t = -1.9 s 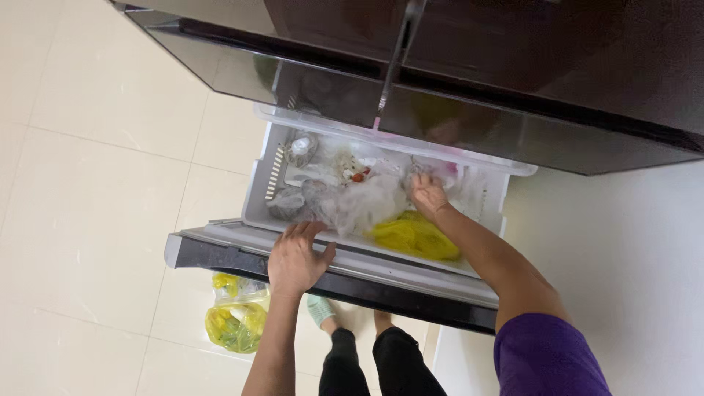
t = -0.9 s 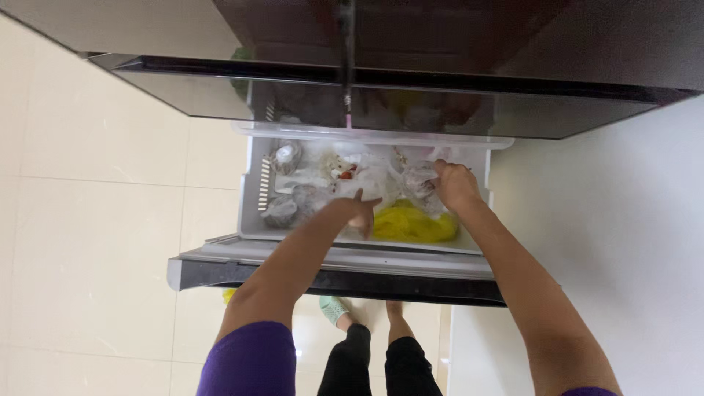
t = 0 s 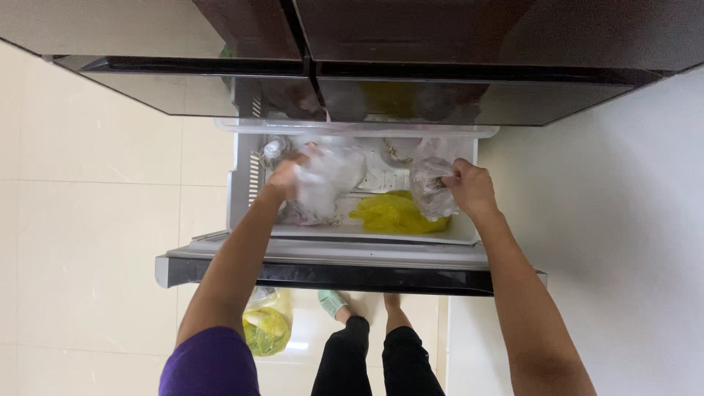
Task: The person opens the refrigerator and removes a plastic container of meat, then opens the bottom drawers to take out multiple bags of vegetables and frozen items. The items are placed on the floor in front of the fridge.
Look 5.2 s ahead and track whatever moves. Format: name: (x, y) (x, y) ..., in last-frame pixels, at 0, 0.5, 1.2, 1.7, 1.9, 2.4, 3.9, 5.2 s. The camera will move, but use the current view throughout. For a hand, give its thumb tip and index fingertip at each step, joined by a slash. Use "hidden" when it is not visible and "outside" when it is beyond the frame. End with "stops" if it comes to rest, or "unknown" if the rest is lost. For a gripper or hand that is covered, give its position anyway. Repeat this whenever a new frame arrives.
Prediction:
clear bag of brownish frozen food: (432, 187) (433, 186) (434, 188) (445, 184) (445, 185) (446, 183) (455, 172) (199, 194)
white bag of pale frozen food: (328, 178) (314, 185) (326, 169) (356, 174) (356, 172) (345, 187) stops
yellow bag of frozen food: (398, 213) (398, 213) (398, 213) (398, 213) (398, 213) (398, 213) (383, 209) (288, 258)
left hand: (315, 156)/(324, 153) (319, 149)/(335, 145) (335, 148)/(351, 145) (346, 144)/(348, 142) (367, 165)/(369, 158) (377, 227)/(392, 214) (371, 191)/(369, 182) (164, 207)/(166, 208)
right hand: (445, 180)/(455, 179) (446, 178)/(456, 179) (447, 182)/(457, 182) (456, 179)/(466, 179) (457, 182)/(467, 183) (458, 178)/(469, 179) (474, 172)/(481, 177) (345, 219)/(348, 208)

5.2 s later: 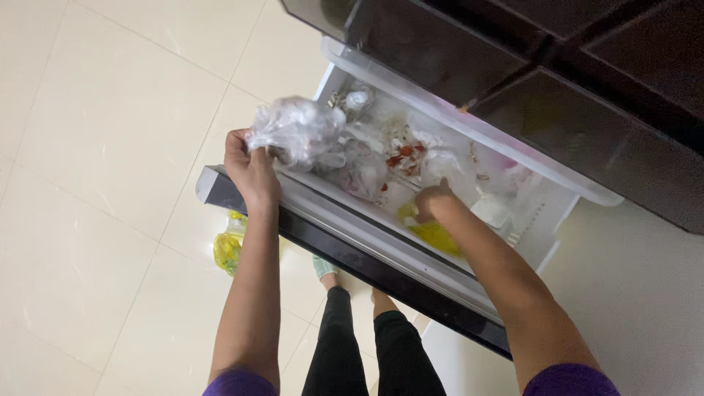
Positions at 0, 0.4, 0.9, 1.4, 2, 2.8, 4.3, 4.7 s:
clear sliding freezer tray: (462, 121) (462, 121) (462, 121) (462, 121) (462, 121) (462, 121) (445, 79) (462, 95)
clear bag of brownish frozen food: (297, 132) (294, 129) (293, 125) (303, 128) (296, 127) (293, 117) (274, 110) (293, 124)
small clear bag of grayish food: (330, 157) (330, 157) (365, 147) (357, 145) (345, 144) (328, 162) stops
left hand: (260, 133)/(261, 135) (255, 134)/(253, 137) (246, 131)/(251, 135) (257, 134)/(259, 140) (253, 140)/(259, 145) (256, 138)/(259, 142) (246, 139)/(247, 142) (255, 132)/(257, 132)
right hand: (400, 204)/(402, 195) (355, 184)/(366, 146) (392, 166)/(388, 143) (345, 170)/(355, 157) (367, 139)/(365, 130) (348, 161)/(347, 147) (465, 86)/(450, 97) (479, 76)/(460, 95)

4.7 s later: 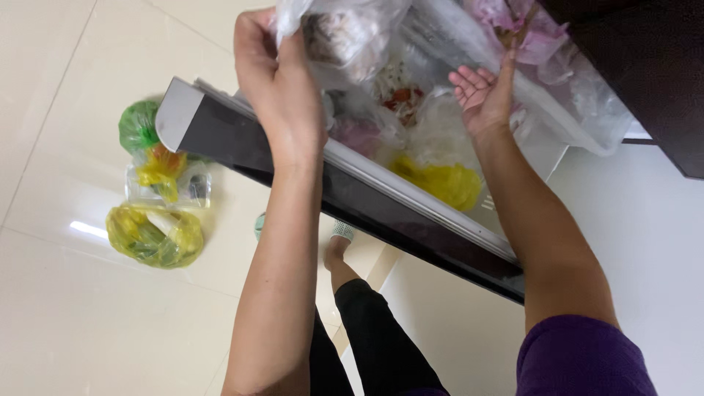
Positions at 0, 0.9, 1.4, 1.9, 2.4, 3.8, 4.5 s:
freezer drawer with dark front: (396, 160) (396, 160) (396, 160) (396, 160) (396, 160) (457, 168) (480, 97)
clear bag of brownish frozen food: (347, 33) (350, 21) (337, 9) (335, 12) (337, 22) (429, 10) outside
bright pink plastic bag: (517, 27) (521, 76) (492, 88) (492, 88) (492, 88) (492, 88) hidden
translucent bag with pink contents: (583, 151) (583, 151) (508, 100) (527, 89) (501, 101) (599, 169) hidden
left hand: (288, 26)/(290, 28) (302, 17)/(304, 26) (291, 15)/(286, 26) (297, 22)/(293, 24) (292, 26)/(287, 29) (354, 13)/(357, 6) outside
right hand: (510, 57)/(480, 73) (516, 105)/(524, 80) (479, 158)/(483, 143) (492, 120)/(503, 95) (474, 126)/(485, 111) (417, 242)/(402, 237) (462, 68)/(446, 59)

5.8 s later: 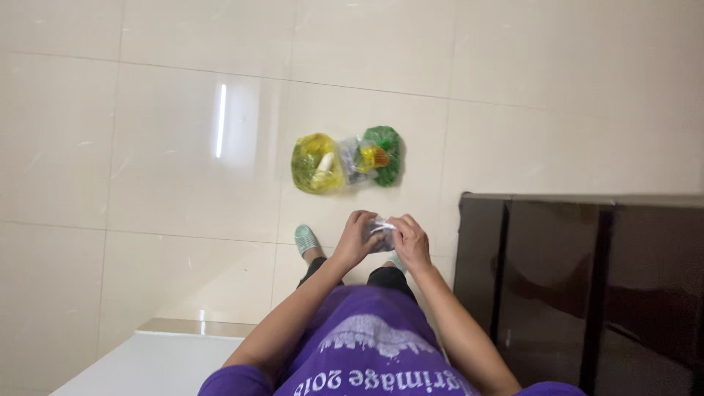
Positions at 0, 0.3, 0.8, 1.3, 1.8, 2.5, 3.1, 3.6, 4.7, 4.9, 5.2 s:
clear bag of brownish frozen food: (381, 233) (342, 216) (313, 177) (303, 173) hidden hidden hidden hidden hidden hidden hidden
large yellow bag of vegetables: (317, 164) (317, 164) (317, 164) (283, 167) (283, 176) (286, 188) (287, 184) (289, 178) (289, 177) (286, 176) (279, 181)
small yellow bag of orange food: (372, 157) (372, 157) (372, 157) (372, 157) (372, 157) (372, 157) (364, 173) (333, 137) (318, 135) (310, 138) (299, 152)
left hand: (379, 236)/(373, 218) (303, 223)/(295, 214) (298, 212)/(299, 189) (298, 209)/(299, 203) (292, 176)/(295, 170) (304, 177)/(310, 162) (296, 174)/(311, 164) (290, 183)/(300, 180) (291, 183)/(303, 179) (297, 169)/(298, 157) (293, 167)/(294, 141)
right hand: (396, 229)/(389, 222) (350, 220)/(349, 215) (316, 182)/(320, 182) (301, 176)/(303, 180) (309, 188)/(313, 187) (334, 174)/(333, 168) (362, 158)/(360, 157) (352, 112)/(350, 117) (324, 128)/(320, 124) (314, 139)/(310, 138) (300, 160)/(294, 159)

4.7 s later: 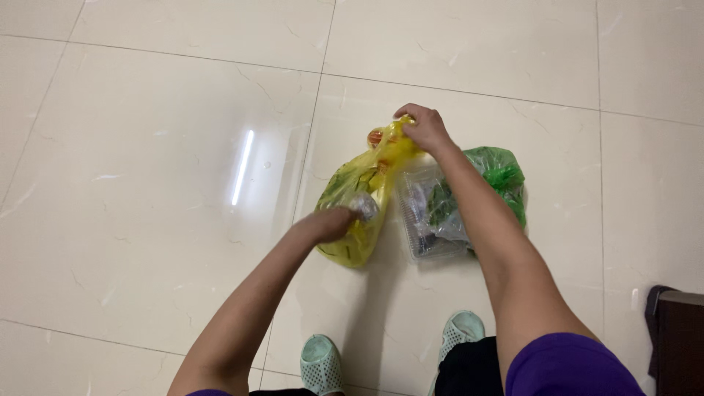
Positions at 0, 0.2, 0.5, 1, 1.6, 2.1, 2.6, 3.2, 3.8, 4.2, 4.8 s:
large yellow bag of vegetables: (352, 209) (350, 208) (341, 218) (334, 212) (333, 202) (337, 208) (325, 203) (331, 202) (344, 204) stops
small yellow bag of orange food: (387, 141) (378, 146) (369, 170) (369, 161) (371, 153) (376, 155) hidden hidden hidden hidden hidden
clear bag of green herbs: (449, 209) (449, 209) (449, 209) (449, 209) (448, 191) (407, 190) (363, 164) (372, 157) (335, 161) (361, 151) (379, 149)
green bag of leafy vegetables: (495, 187) (495, 187) (495, 187) (495, 187) (495, 187) (495, 187) (478, 188) (500, 180) (372, 130) (303, 140) (332, 132)
left hand: (347, 219)/(367, 212) (360, 194)/(366, 173) (356, 192)/(364, 141) (349, 191)/(349, 189) (358, 165)/(353, 169) (368, 183)/(360, 181) (293, 132)/(303, 146) (311, 141)/(310, 143) (307, 146)/(319, 152) (303, 142)/(310, 145) (314, 137)/(321, 140)
right hand: (407, 125)/(400, 119) (394, 142)/(387, 140) (374, 178)/(361, 176) (401, 208)/(400, 187) (431, 132)/(430, 139) (397, 138)/(395, 146) (446, 187)/(458, 191) (515, 152)/(526, 144) (357, 127)/(356, 121) (404, 138)/(401, 137) (523, 188)/(503, 205)

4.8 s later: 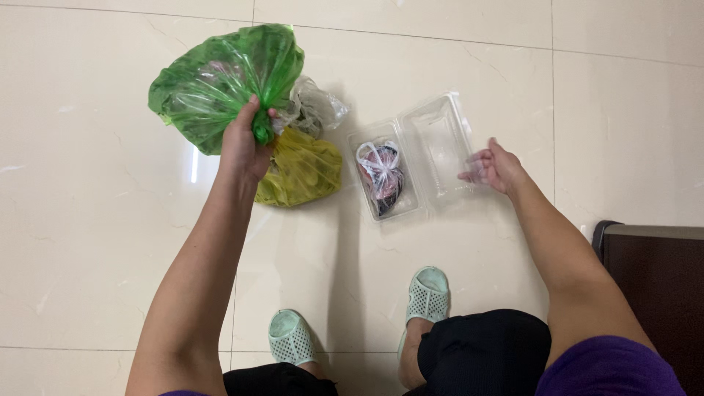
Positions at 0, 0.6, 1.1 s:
large yellow bag of vegetables: (299, 168) (312, 180) (310, 183)
clear bag of green herbs: (313, 108) (328, 126) (338, 126)
green bag of leafy vegetables: (225, 88) (274, 86) (268, 80)
left hand: (255, 98)/(265, 102) (280, 115)/(289, 120) (276, 120)/(287, 127)
right hand: (487, 142)/(469, 161) (392, 176)/(401, 169) (396, 180)/(397, 166)

